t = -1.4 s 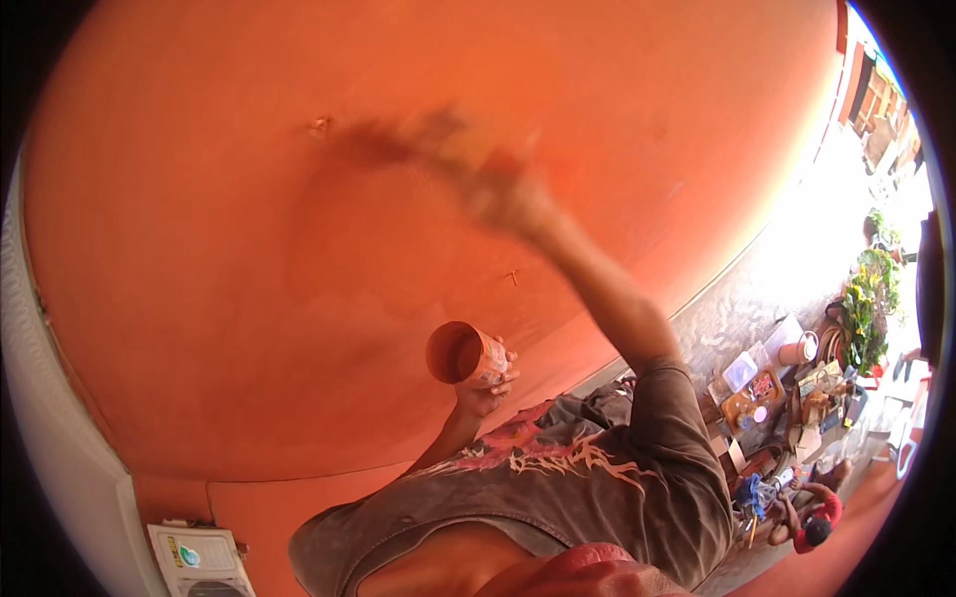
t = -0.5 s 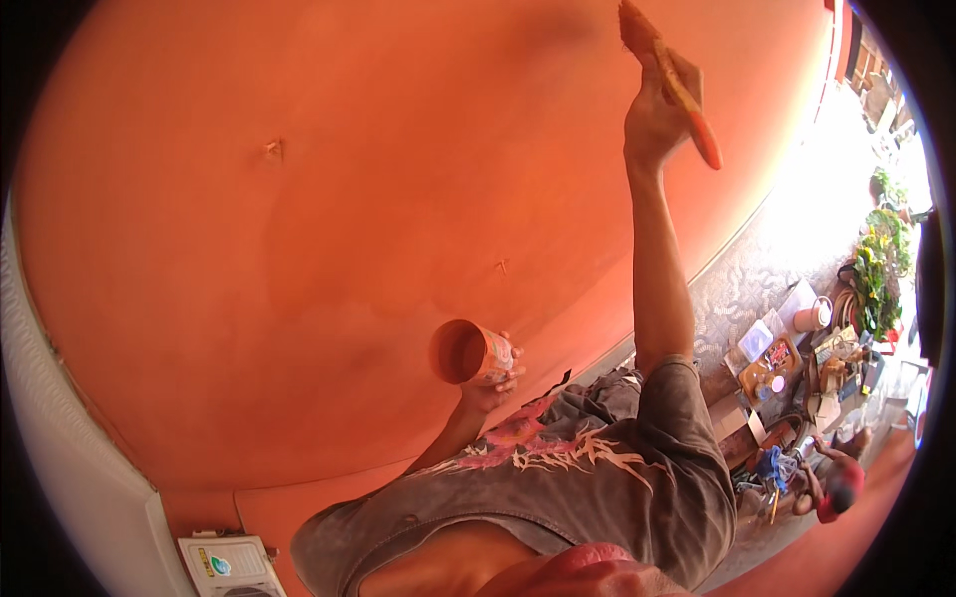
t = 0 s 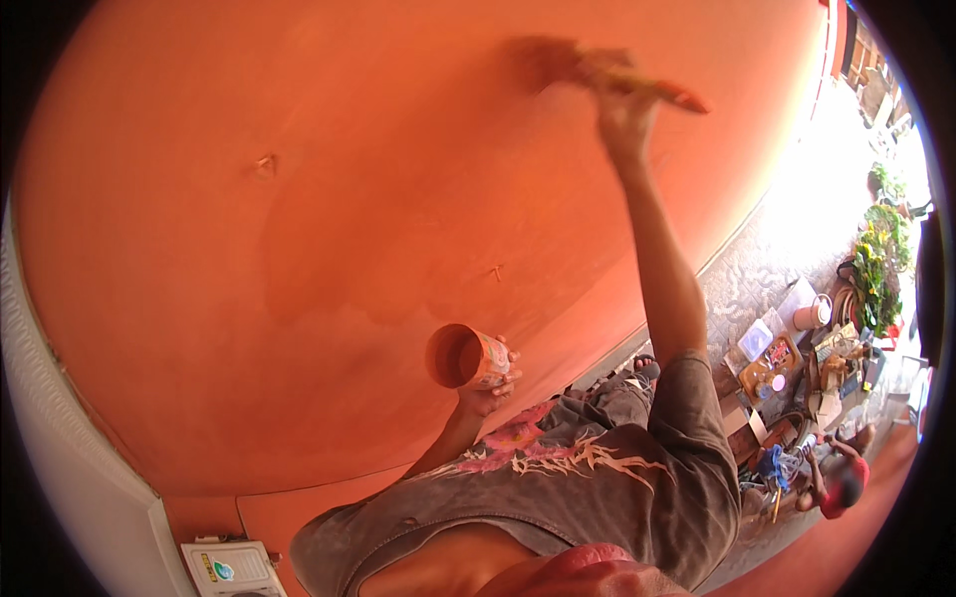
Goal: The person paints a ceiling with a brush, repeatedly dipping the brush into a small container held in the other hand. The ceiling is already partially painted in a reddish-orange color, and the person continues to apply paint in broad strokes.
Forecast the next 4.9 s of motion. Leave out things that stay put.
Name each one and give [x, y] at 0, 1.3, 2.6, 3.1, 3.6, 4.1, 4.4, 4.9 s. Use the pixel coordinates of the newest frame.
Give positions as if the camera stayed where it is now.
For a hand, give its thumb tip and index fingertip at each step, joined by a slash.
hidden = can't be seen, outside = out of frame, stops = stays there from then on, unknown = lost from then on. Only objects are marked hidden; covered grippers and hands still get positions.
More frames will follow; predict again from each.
wide paintbrush with orange-tipped handle: [612, 76] [642, 85] [684, 104] [632, 163] [686, 62] [534, 232] [508, 249] [447, 312]
small paint-stained plastic cup: [468, 358] [468, 354] [463, 354] [467, 353] [476, 353] [501, 339] [506, 329] [514, 332]
left hand: [468, 353]/[500, 339] [469, 349]/[505, 337] [468, 347]/[500, 336] [471, 348]/[502, 336] [469, 354]/[501, 336] [479, 343]/[514, 323] [474, 336]/[515, 315] [478, 335]/[516, 316]
right hand: [589, 67]/[577, 62] [632, 75]/[619, 69] [671, 92]/[669, 91] [614, 154]/[609, 143] [676, 49]/[682, 47] [533, 224]/[532, 210] [515, 226]/[498, 224] [439, 321]/[440, 302]

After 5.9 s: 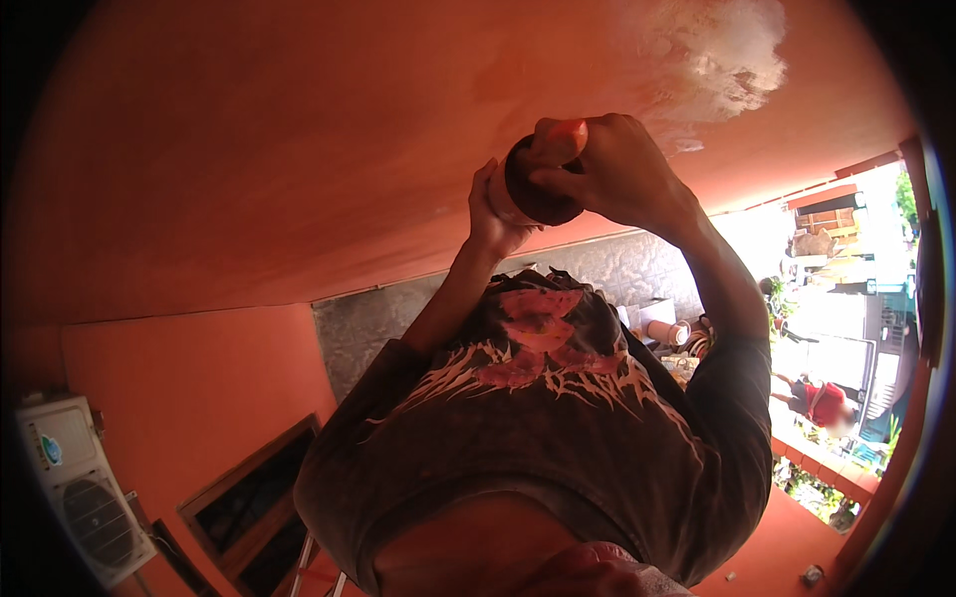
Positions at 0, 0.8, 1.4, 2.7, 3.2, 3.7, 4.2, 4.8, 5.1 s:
wide paintbrush with orange-tipped handle: [550, 158] [544, 165] [562, 140] [585, 163] [539, 169] [549, 98] [520, 138] [581, 129] [608, 162]
small paint-stained plastic cup: [527, 184] [528, 183] [537, 182] [545, 194] [536, 198] [531, 166] [532, 188] [550, 179] [551, 189]
left hand: [476, 158]/[530, 150] [485, 160]/[532, 151] [484, 164]/[530, 161] [492, 171]/[531, 172] [490, 164]/[533, 163] [479, 156]/[525, 151] [489, 160]/[535, 159] [497, 162]/[543, 164] [499, 163]/[546, 166]
right hand: [536, 170]/[549, 157] [531, 181]/[552, 162] [557, 149]/[546, 118] [577, 171]/[588, 178] [553, 184]/[558, 177] [519, 115]/[545, 115] [526, 139]/[517, 117] [572, 147]/[584, 139] [608, 178]/[609, 180]

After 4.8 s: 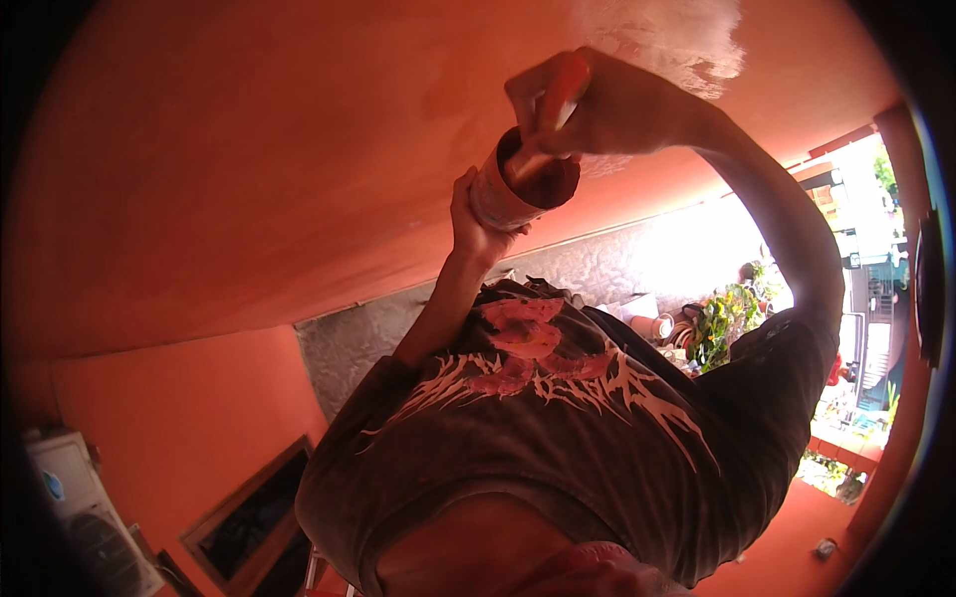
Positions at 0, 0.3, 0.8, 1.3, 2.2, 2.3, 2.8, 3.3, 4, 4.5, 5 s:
wide paintbrush with orange-tipped handle: [547, 127] [575, 157] [574, 165] [568, 138] [626, 145] [624, 147] [618, 151] [627, 131] [698, 57] [684, 2] [766, 45]
small paint-stained plastic cup: [521, 179] [523, 189] [539, 199] [527, 182] [530, 176] [531, 175] [532, 174] [525, 167] [500, 170] [479, 172] [476, 177]
left hand: [468, 167]/[514, 166] [470, 168]/[517, 167] [488, 166]/[532, 168] [480, 165]/[525, 168] [486, 155]/[537, 163] [487, 154]/[537, 164] [485, 152]/[537, 164] [480, 156]/[534, 161] [463, 169]/[518, 162] [449, 174]/[502, 167] [450, 181]/[497, 172]
right hand: [538, 146]/[549, 137] [577, 173]/[577, 175] [583, 175]/[573, 157] [553, 136]/[564, 129] [661, 128]/[659, 134] [656, 133]/[652, 136] [633, 144]/[623, 137] [640, 133]/[629, 117] [710, 67]/[698, 40] outside [759, 31]/[768, 24]

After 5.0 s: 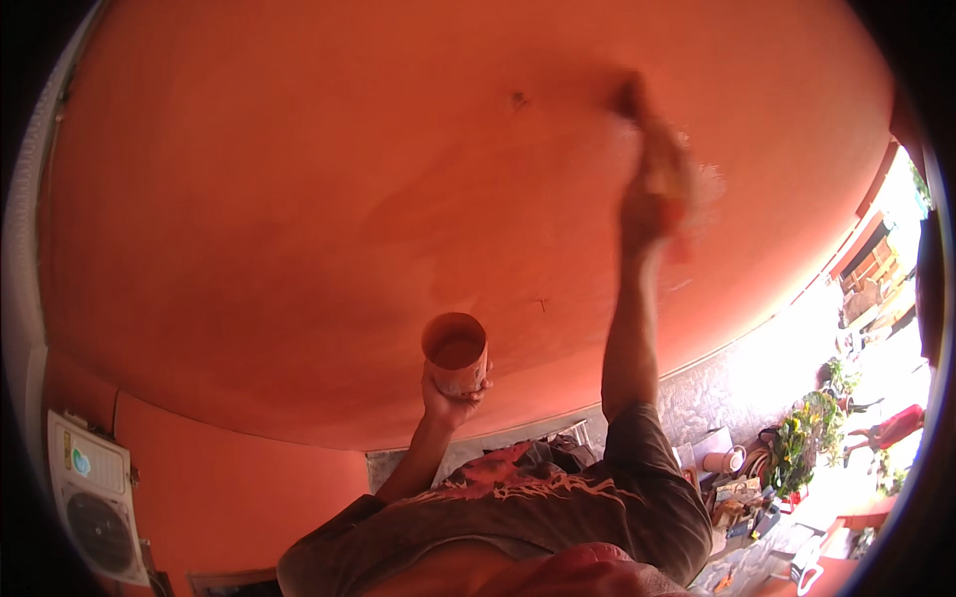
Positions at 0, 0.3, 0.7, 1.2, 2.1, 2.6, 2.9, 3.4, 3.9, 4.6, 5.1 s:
wide paintbrush with orange-tipped handle: [659, 161] [373, 282] [690, 169] [387, 258] [554, 173] [649, 148] [669, 149] [602, 190] [751, 151] [716, 166] [775, 183]
left hand: [432, 355]/[474, 348] [432, 358]/[473, 350] [435, 356]/[479, 350] [437, 357]/[480, 350] [440, 357]/[479, 351] [437, 354]/[476, 350] [439, 351]/[480, 351] [441, 349]/[478, 350] [447, 345]/[485, 347] stops
right hand: [646, 150]/[654, 133] [377, 271]/[359, 226] [651, 151]/[663, 127] [396, 257]/[375, 223] [528, 176]/[532, 151] [641, 137]/[644, 116] [655, 137]/[656, 126] [621, 166]/[619, 149] [750, 149]/[752, 138] [717, 165]/[720, 155] [765, 166]/[763, 158]

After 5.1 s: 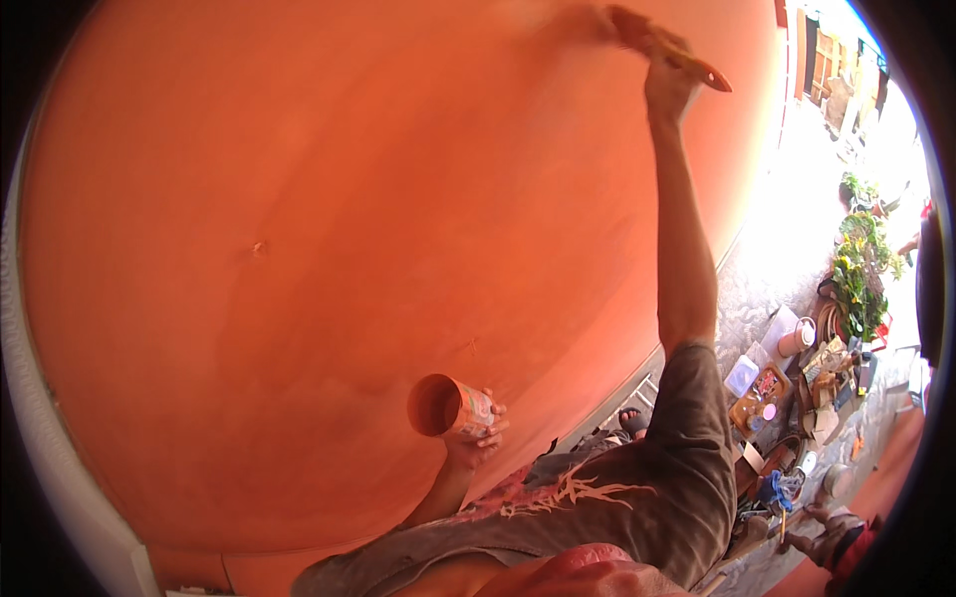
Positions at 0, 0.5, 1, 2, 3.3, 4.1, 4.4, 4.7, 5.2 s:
wide paintbrush with orange-tipped handle: [668, 52] [526, 171] [464, 232] [593, 35] [458, 156] [637, 91] [599, 122] [590, 111] [557, 210]
right hand: [645, 42]/[638, 35] [515, 169]/[499, 158] [465, 219]/[437, 194] [563, 31]/[552, 25] [453, 180]/[441, 166] [622, 82]/[624, 78] [590, 115]/[584, 111] [565, 119]/[564, 116] [557, 185]/[550, 180]

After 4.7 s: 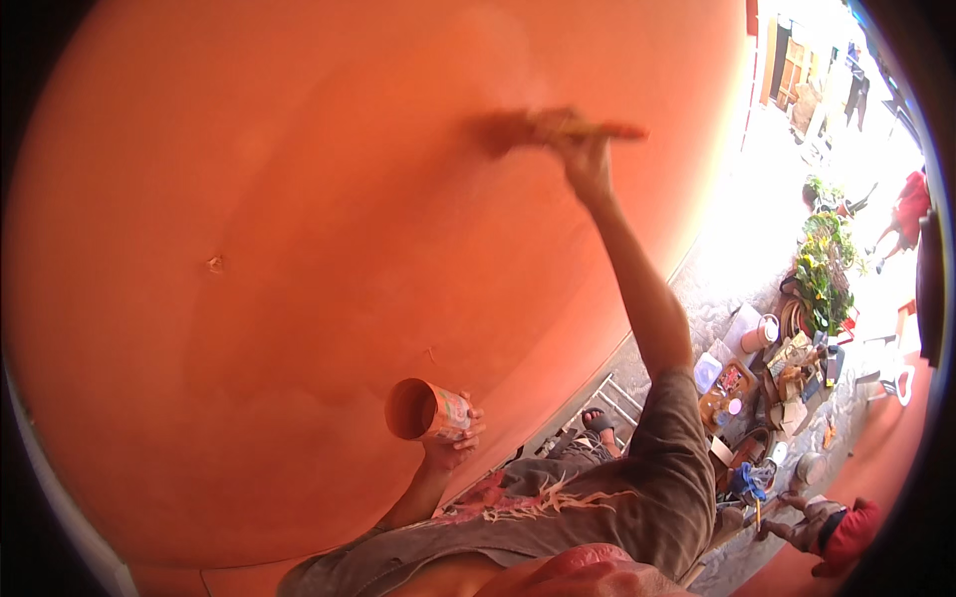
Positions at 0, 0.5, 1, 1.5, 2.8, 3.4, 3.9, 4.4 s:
wide paintbrush with orange-tipped handle: [565, 130] [528, 223] [642, 112] [616, 148] [561, 189] [484, 320] [477, 328] [424, 355]
small paint-stained plastic cup: [427, 410] [428, 412] [425, 417] [425, 412] [426, 412] [433, 413] [465, 393] [470, 386]
left hand: [431, 408]/[464, 395] [432, 410]/[463, 397] [431, 409]/[463, 397] [426, 406]/[462, 396] [432, 408]/[463, 396] [432, 411]/[464, 398] [446, 397]/[484, 380] [435, 387]/[478, 368]
right hand: [540, 137]/[539, 134] [529, 200]/[522, 194] [631, 105]/[632, 103] [603, 139]/[602, 138] [549, 193]/[540, 189] [467, 318]/[467, 309] [461, 341]/[465, 312] [420, 377]/[409, 354]

